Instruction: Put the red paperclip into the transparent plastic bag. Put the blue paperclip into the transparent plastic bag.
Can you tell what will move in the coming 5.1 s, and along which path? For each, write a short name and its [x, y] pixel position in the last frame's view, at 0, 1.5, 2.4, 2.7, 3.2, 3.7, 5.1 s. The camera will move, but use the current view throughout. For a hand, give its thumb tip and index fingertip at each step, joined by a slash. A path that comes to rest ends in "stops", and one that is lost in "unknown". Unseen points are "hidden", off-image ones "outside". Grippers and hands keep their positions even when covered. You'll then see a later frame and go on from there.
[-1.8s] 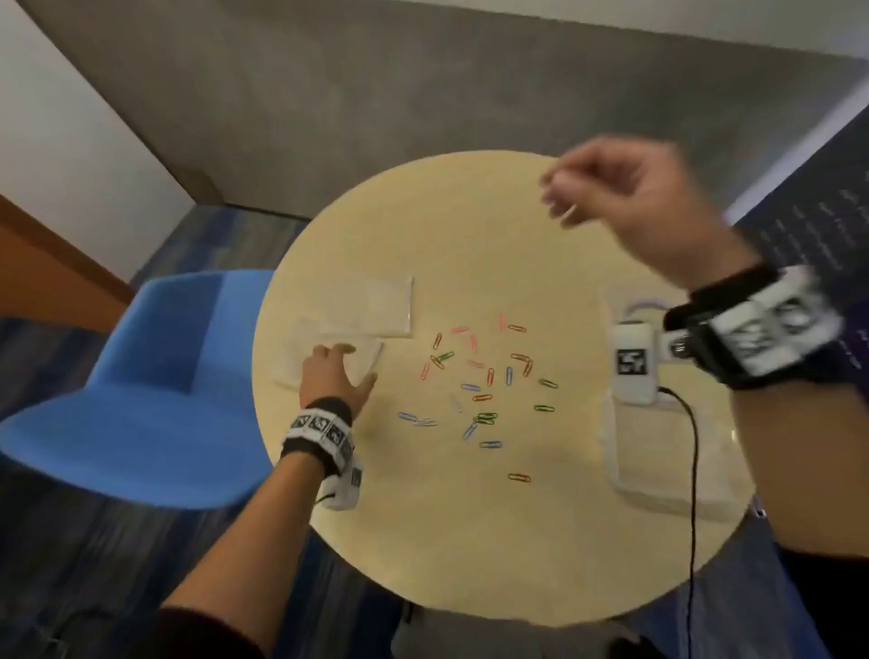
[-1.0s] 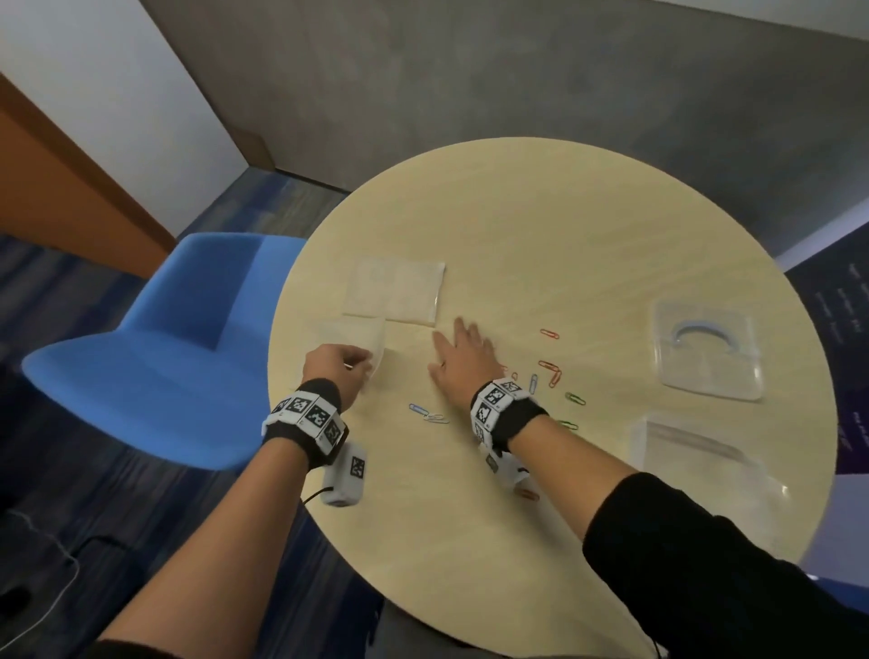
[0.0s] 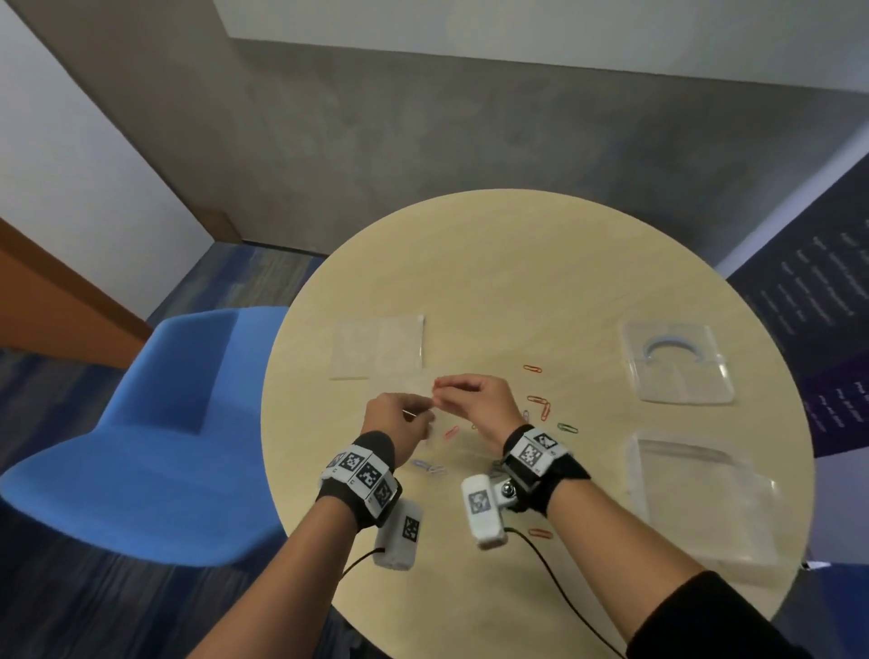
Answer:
transparent plastic zip bag: [396, 397] [398, 393] [398, 393] [402, 398] [417, 399] [394, 395] [384, 407]
left hand: [425, 414]/[430, 407] [419, 406]/[425, 400] [415, 413]/[421, 404] [417, 422]/[426, 414] [438, 419]/[443, 413] [407, 416]/[414, 408] [406, 422]/[412, 414]
right hand: [437, 397]/[436, 386] [444, 392]/[436, 385] [497, 444]/[481, 437] [493, 412]/[489, 417] [453, 409]/[453, 399] [499, 381]/[501, 368] [459, 482]/[434, 455]

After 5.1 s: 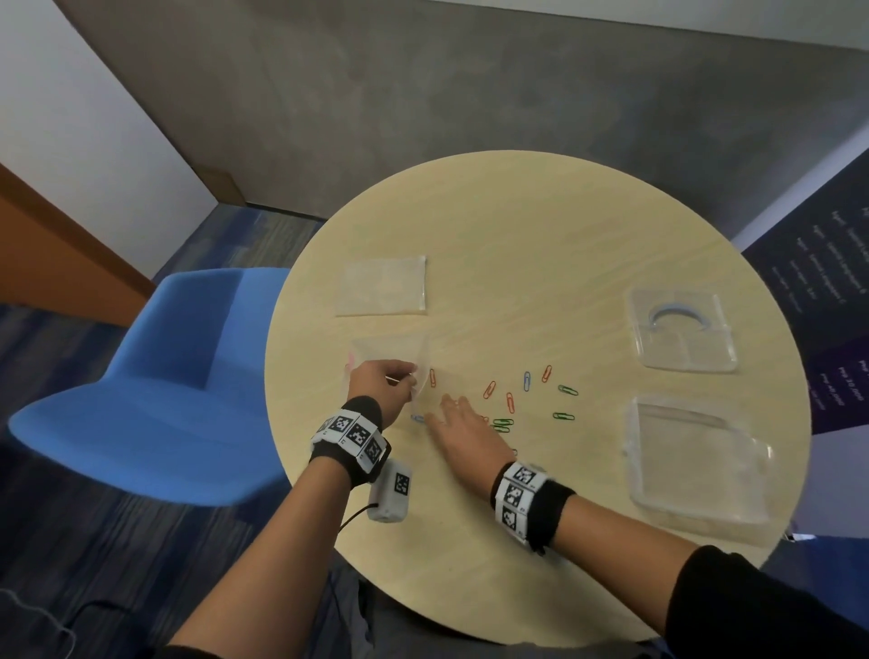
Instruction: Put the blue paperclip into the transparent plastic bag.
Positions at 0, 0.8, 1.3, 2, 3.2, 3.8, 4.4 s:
transparent plastic zip bag: [387, 361] [396, 370] [406, 372] [359, 351] [424, 362] [426, 356] [415, 352]
left hand: [408, 377]/[414, 371] [418, 389]/[424, 381] [430, 387]/[436, 379] [379, 366]/[385, 360] [451, 379]/[456, 372] [446, 373]/[453, 366] [435, 370]/[440, 362]
right hand: [459, 437]/[435, 411] [491, 409]/[487, 406] [446, 376]/[444, 373] [425, 482]/[418, 423] [463, 370]/[463, 363] [520, 356]/[518, 348] [485, 457]/[474, 446]

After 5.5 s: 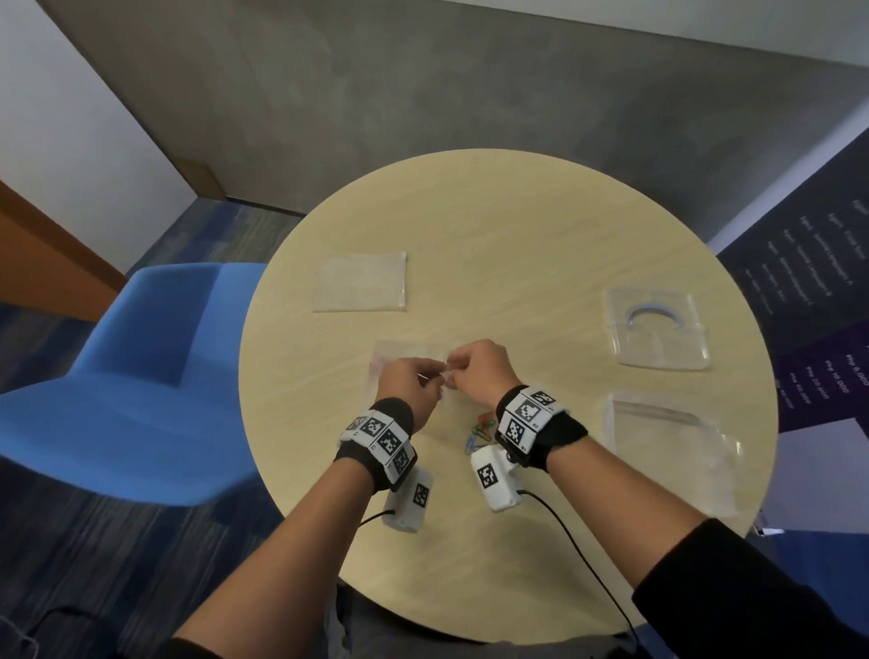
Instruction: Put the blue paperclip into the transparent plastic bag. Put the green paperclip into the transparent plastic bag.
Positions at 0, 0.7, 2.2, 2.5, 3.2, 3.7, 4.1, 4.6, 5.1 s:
transparent plastic zip bag: [409, 363] [402, 356] [420, 356] [408, 351] [396, 356] [406, 361] [419, 366] [434, 365] [425, 357]
left hand: [436, 376]/[442, 366] [424, 372]/[430, 364] [440, 374]/[446, 366] [422, 369]/[429, 361] [413, 378]/[418, 367] [422, 385]/[430, 375] [440, 388]/[446, 379] [456, 387]/[461, 378] [443, 373]/[449, 365]
right hand: [449, 374]/[447, 363] [521, 439]/[519, 389] [457, 379]/[454, 363] [510, 368]/[498, 356] [505, 461]/[463, 439] [513, 484]/[497, 482] [497, 459]/[495, 460] [485, 372]/[487, 365] [501, 385]/[493, 381]

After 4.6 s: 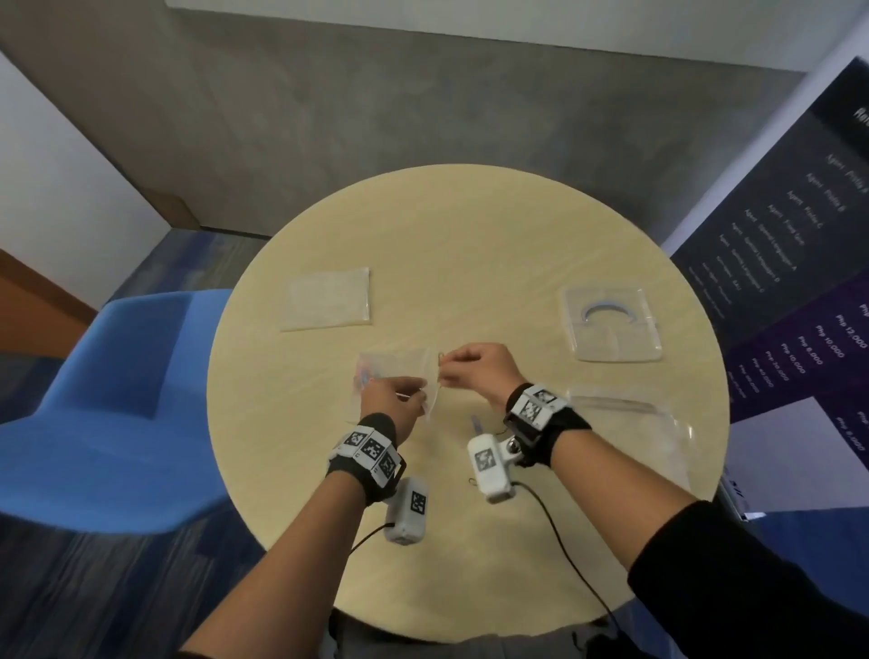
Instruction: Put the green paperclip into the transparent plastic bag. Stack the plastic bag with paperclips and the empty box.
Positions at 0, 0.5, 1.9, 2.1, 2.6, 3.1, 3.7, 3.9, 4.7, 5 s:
transparent plastic zip bag: [396, 374] [386, 367] [389, 383] [388, 383] [392, 384] [397, 384] [405, 378] [412, 380] [421, 378] [427, 377]
blue paperclip: [477, 424] [477, 424] [484, 443] [484, 448] [484, 461] hidden hidden hidden hidden hidden
left hand: [419, 394]/[424, 385] [405, 381]/[411, 373] [406, 408]/[412, 399] [409, 405]/[416, 396] [410, 407]/[418, 398] [412, 406]/[421, 397] [421, 399]/[432, 389] [428, 397]/[438, 389] [394, 381]/[395, 373] [403, 371]/[407, 371]
right hand: [443, 376]/[446, 370] [461, 388]/[454, 385] [476, 430]/[474, 424] [480, 449]/[474, 448] [493, 459]/[493, 449] [475, 436]/[467, 434] [443, 390]/[442, 391] [439, 400]/[449, 389] [458, 361]/[456, 364] [417, 359]/[418, 350]

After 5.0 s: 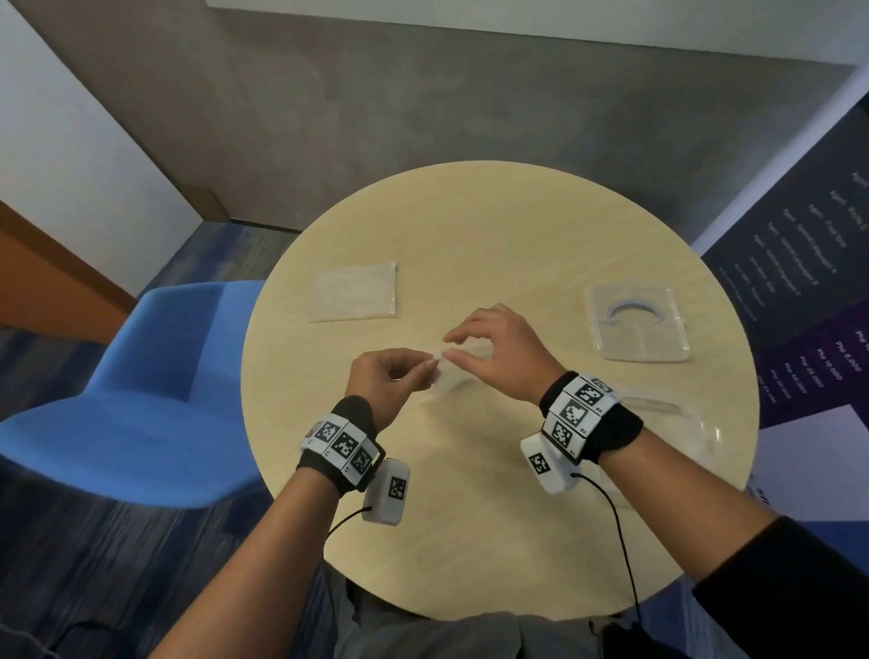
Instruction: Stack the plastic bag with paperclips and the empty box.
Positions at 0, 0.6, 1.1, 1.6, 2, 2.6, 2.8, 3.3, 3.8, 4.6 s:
transparent plastic zip bag: [455, 370] [423, 383] [398, 414] [416, 404] stops
flat empty plastic bag: [354, 292] [354, 292] [354, 292] [354, 292] [367, 310] [561, 387] [563, 415] [556, 446] stops
clear plastic box: [661, 438] [661, 438] [661, 438] [661, 438] [594, 450] [571, 453] stops
clear lid with handle: [637, 322] [637, 322] [637, 322] [637, 322] [637, 322] [637, 322] [637, 322] [637, 322] [642, 365] [579, 388]
left hand: [431, 364]/[434, 364] [386, 352]/[393, 356] [376, 354]/[377, 360] [402, 323]/[373, 290] [377, 322]/[379, 322] [554, 398]/[545, 381] [558, 427]/[556, 425] [539, 426]/[542, 409] [582, 356]/[577, 337] [554, 349]/[536, 341]
right hand: [445, 352]/[446, 343] [475, 357]/[474, 364] [440, 397]/[439, 411] [627, 402]/[603, 373] [579, 395]/[579, 397] [577, 385]/[571, 372] [586, 452]/[619, 457] [621, 363]/[627, 356] [661, 386]/[672, 366] [629, 409]/[638, 396]

